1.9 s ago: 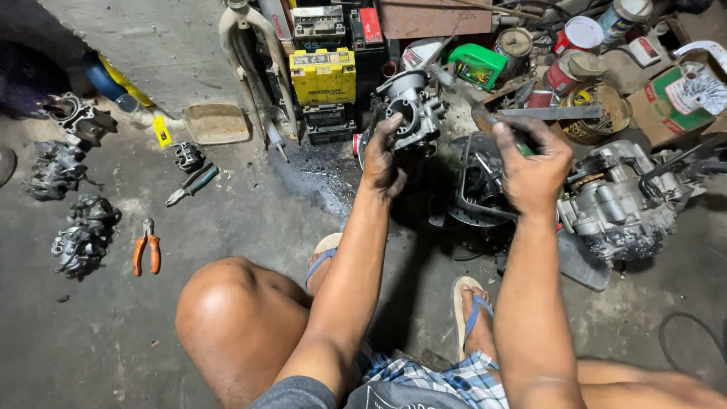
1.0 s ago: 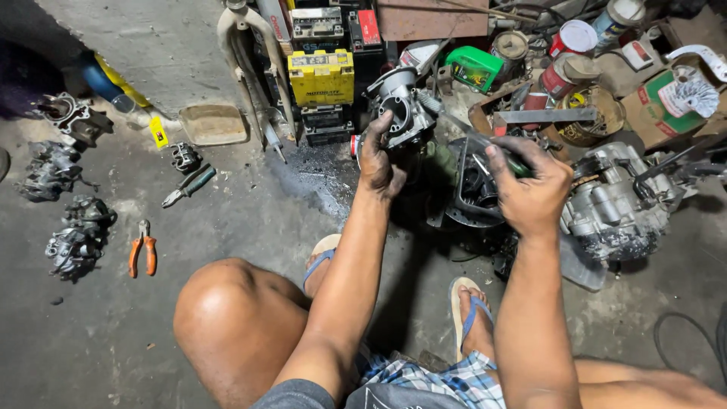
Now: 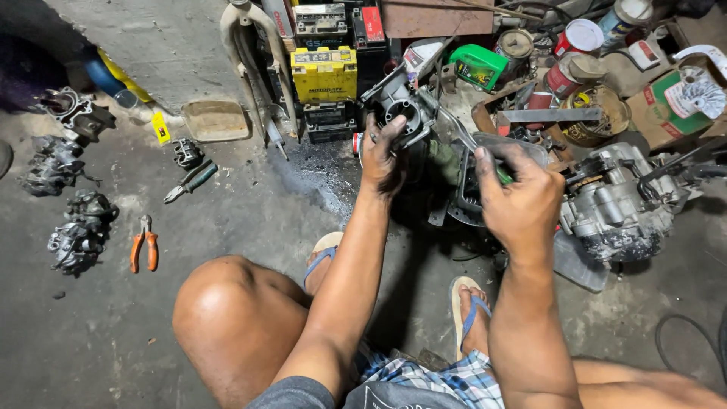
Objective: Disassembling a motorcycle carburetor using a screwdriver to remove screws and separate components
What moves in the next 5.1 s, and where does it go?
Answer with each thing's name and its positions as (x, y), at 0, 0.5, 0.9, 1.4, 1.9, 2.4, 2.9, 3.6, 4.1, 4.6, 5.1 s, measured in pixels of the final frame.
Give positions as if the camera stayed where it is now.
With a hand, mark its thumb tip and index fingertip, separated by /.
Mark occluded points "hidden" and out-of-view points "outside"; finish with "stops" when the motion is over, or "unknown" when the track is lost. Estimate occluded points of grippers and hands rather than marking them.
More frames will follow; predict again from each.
green-handled wire brush: (463, 134) (464, 121) (472, 128) (467, 130) (460, 133) (458, 135) (464, 138) (453, 167) (496, 155) (493, 139) (473, 141)
left hand: (400, 119)/(389, 108) (408, 121)/(393, 113) (409, 127)/(389, 108) (432, 140)/(383, 95) (434, 138)/(383, 99) (433, 138)/(388, 105) (432, 137)/(387, 105) (415, 129)/(400, 112) (380, 111)/(404, 98) (385, 119)/(404, 107) (386, 125)/(391, 113)
right hand: (483, 156)/(481, 158) (486, 141)/(481, 141) (495, 150)/(493, 148) (487, 138)/(483, 143) (461, 145)/(465, 139) (462, 151)/(467, 145) (470, 154)/(473, 150) (455, 178)/(458, 168) (492, 151)/(493, 149) (502, 151)/(512, 139) (490, 155)/(491, 156)

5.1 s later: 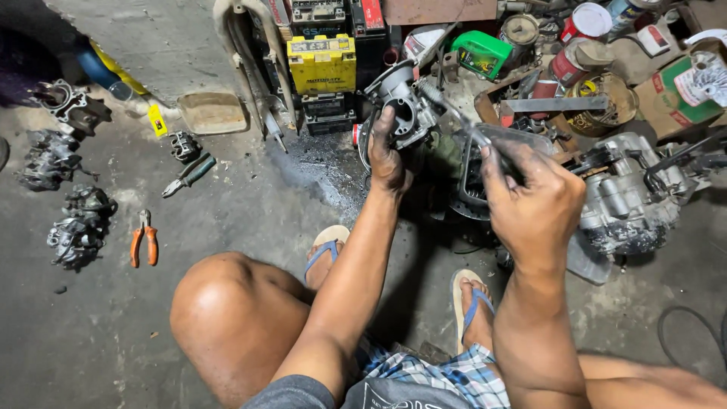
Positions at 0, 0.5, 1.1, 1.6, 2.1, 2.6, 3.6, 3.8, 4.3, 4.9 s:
silver motorcycle carburetor: (404, 105) (407, 100) (400, 98) (403, 100) (397, 96) (391, 93) (398, 91) (399, 90) (405, 89) (396, 86)
green-handled wire brush: (474, 134) (446, 157) (511, 121) (468, 151) (481, 140) (469, 141) (488, 131) (481, 130) (440, 161) (488, 124)
left hand: (384, 117)/(389, 104) (380, 106)/(398, 95) (367, 104)/(398, 90) (378, 103)/(370, 88) (383, 104)/(354, 91) (382, 98)/(360, 88) (363, 92)/(397, 82) (359, 86)/(395, 86) (368, 92)/(398, 86) (362, 89)/(390, 84)
right hand: (491, 149)/(493, 150) (450, 167)/(457, 162) (526, 144)/(535, 137) (488, 169)/(492, 166) (507, 159)/(507, 159) (489, 159)/(492, 155) (508, 148)/(509, 147) (504, 144)/(508, 141) (442, 178)/(450, 171) (507, 143)/(513, 138)

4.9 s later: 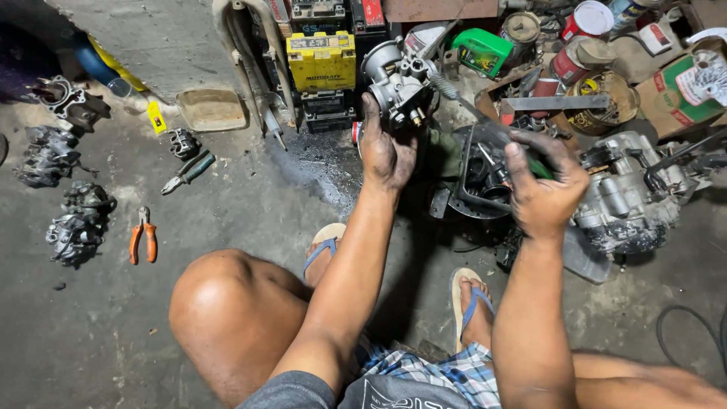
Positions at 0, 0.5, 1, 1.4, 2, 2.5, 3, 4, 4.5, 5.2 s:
silver motorcycle carburetor: (399, 85) (396, 91) (382, 92) (388, 98) (391, 94) (402, 98) (391, 91) (402, 96) (400, 94) (409, 103)
green-handled wire brush: (490, 125) (476, 126) (453, 128) (458, 126) (445, 162) (454, 160) (451, 138) (501, 135) (436, 176) (508, 123)
left hand: (364, 88)/(392, 83) (357, 90)/(390, 93) (344, 89)/(393, 88) (349, 90)/(400, 93) (356, 91)/(410, 89) (390, 99)/(387, 85) (377, 98)/(384, 86) (397, 105)/(388, 93) (403, 102)/(383, 90) (374, 90)/(401, 78)
right hand: (509, 144)/(515, 139) (494, 142)/(494, 136) (467, 147)/(465, 139) (474, 140)/(472, 138) (441, 170)/(446, 164) (465, 168)/(465, 164) (463, 164)/(463, 152) (521, 157)/(528, 142) (435, 186)/(446, 177) (538, 141)/(548, 140)

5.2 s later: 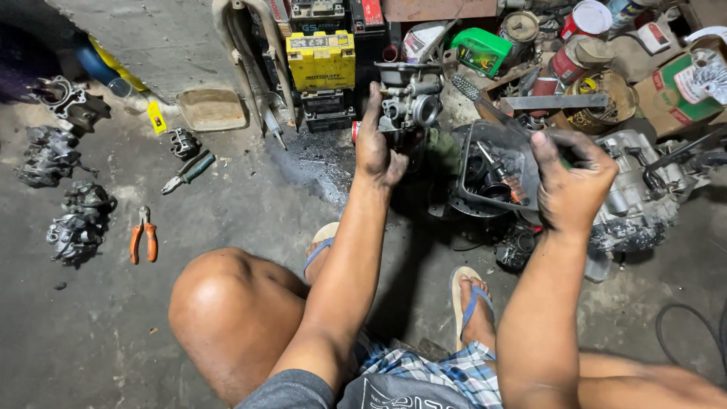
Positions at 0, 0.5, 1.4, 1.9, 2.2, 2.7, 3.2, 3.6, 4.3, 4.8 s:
silver motorcycle carburetor: (409, 102) (418, 109) (419, 113) (426, 119) (427, 121) (427, 123) (434, 121) (435, 122) (415, 113) (402, 103)
green-handled wire brush: (508, 122) (505, 116) (494, 122) (495, 124) (483, 122) (483, 126) (509, 130) (510, 132) (455, 169) (510, 134)
left hand: (373, 89)/(400, 77) (386, 85)/(421, 108) (404, 97)/(419, 113) (403, 99)/(423, 120) (410, 108)/(419, 119) (418, 109)/(420, 118) (422, 117)/(421, 106) (419, 114)/(427, 105) (386, 94)/(400, 92) (371, 89)/(384, 86)
right hand: (538, 139)/(547, 138) (531, 124)/(539, 131) (517, 133)/(522, 135) (517, 131)/(521, 135) (507, 134)/(510, 139) (509, 136)/(513, 140) (531, 142)/(542, 137) (538, 143)/(548, 138) (452, 179)/(462, 165) (535, 149)/(538, 150)

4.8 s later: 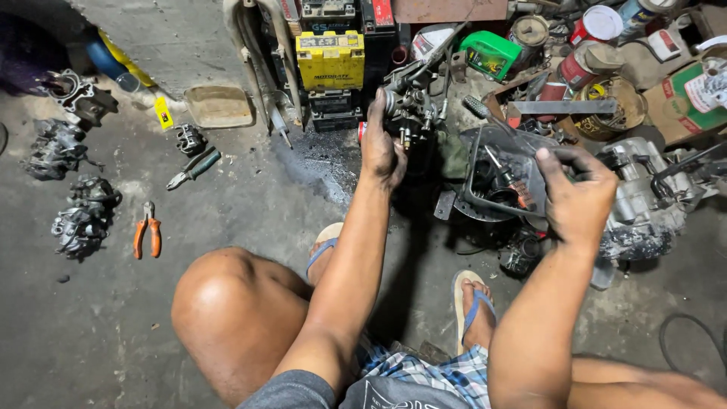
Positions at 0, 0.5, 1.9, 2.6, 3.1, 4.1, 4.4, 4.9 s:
silver motorcycle carburetor: (410, 105) (399, 100) (399, 97) (408, 97) (414, 100) (426, 102) (436, 105) (430, 112)
green-handled wire brush: (518, 137) (437, 146) (458, 130) (475, 124) (490, 118) (498, 108) (503, 111) (520, 125)
left hand: (379, 89)/(392, 87) (379, 93)/(364, 99) (407, 88)/(361, 91) (429, 106)/(374, 85) (439, 113)/(376, 83) (457, 126)/(391, 77) (464, 133)/(399, 84) (459, 141)/(401, 91)
right hand: (544, 153)/(546, 153) (452, 166)/(452, 172) (472, 145)/(475, 155) (490, 138)/(488, 151) (507, 133)/(503, 142) (520, 129)/(528, 137) (522, 129)/(532, 134) (543, 158)/(558, 141)

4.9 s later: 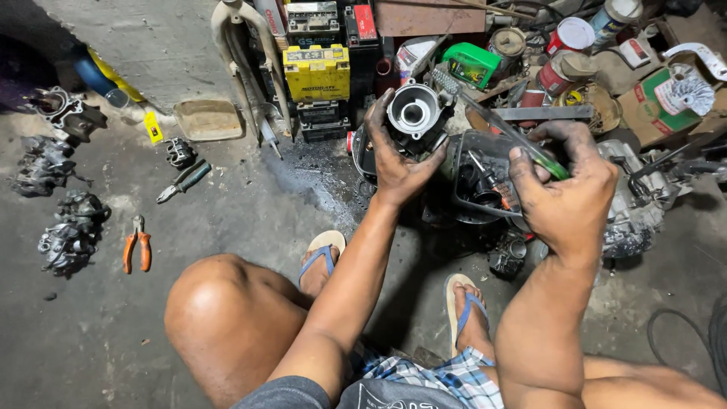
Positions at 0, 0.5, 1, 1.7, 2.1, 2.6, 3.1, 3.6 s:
silver motorcycle carburetor: (416, 116) (422, 119) (387, 110) (379, 110) (389, 118) (395, 117) stops
green-handled wire brush: (500, 126) (483, 139) (494, 160) (474, 152) (448, 148) (450, 145) (449, 136) (465, 135)
left hand: (444, 143)/(387, 96) (434, 153)/(401, 101) (401, 123)/(352, 105) (343, 100)/(367, 95) (350, 102)/(380, 105) (362, 95)/(384, 110) (365, 97)/(384, 104) (358, 105)/(389, 99)
right hand: (522, 157)/(536, 141) (509, 167)/(515, 145) (493, 163)/(495, 160) (488, 169)/(490, 158) (462, 170)/(463, 159) (469, 164)/(476, 159) (467, 152)/(470, 142) (483, 157)/(487, 147)

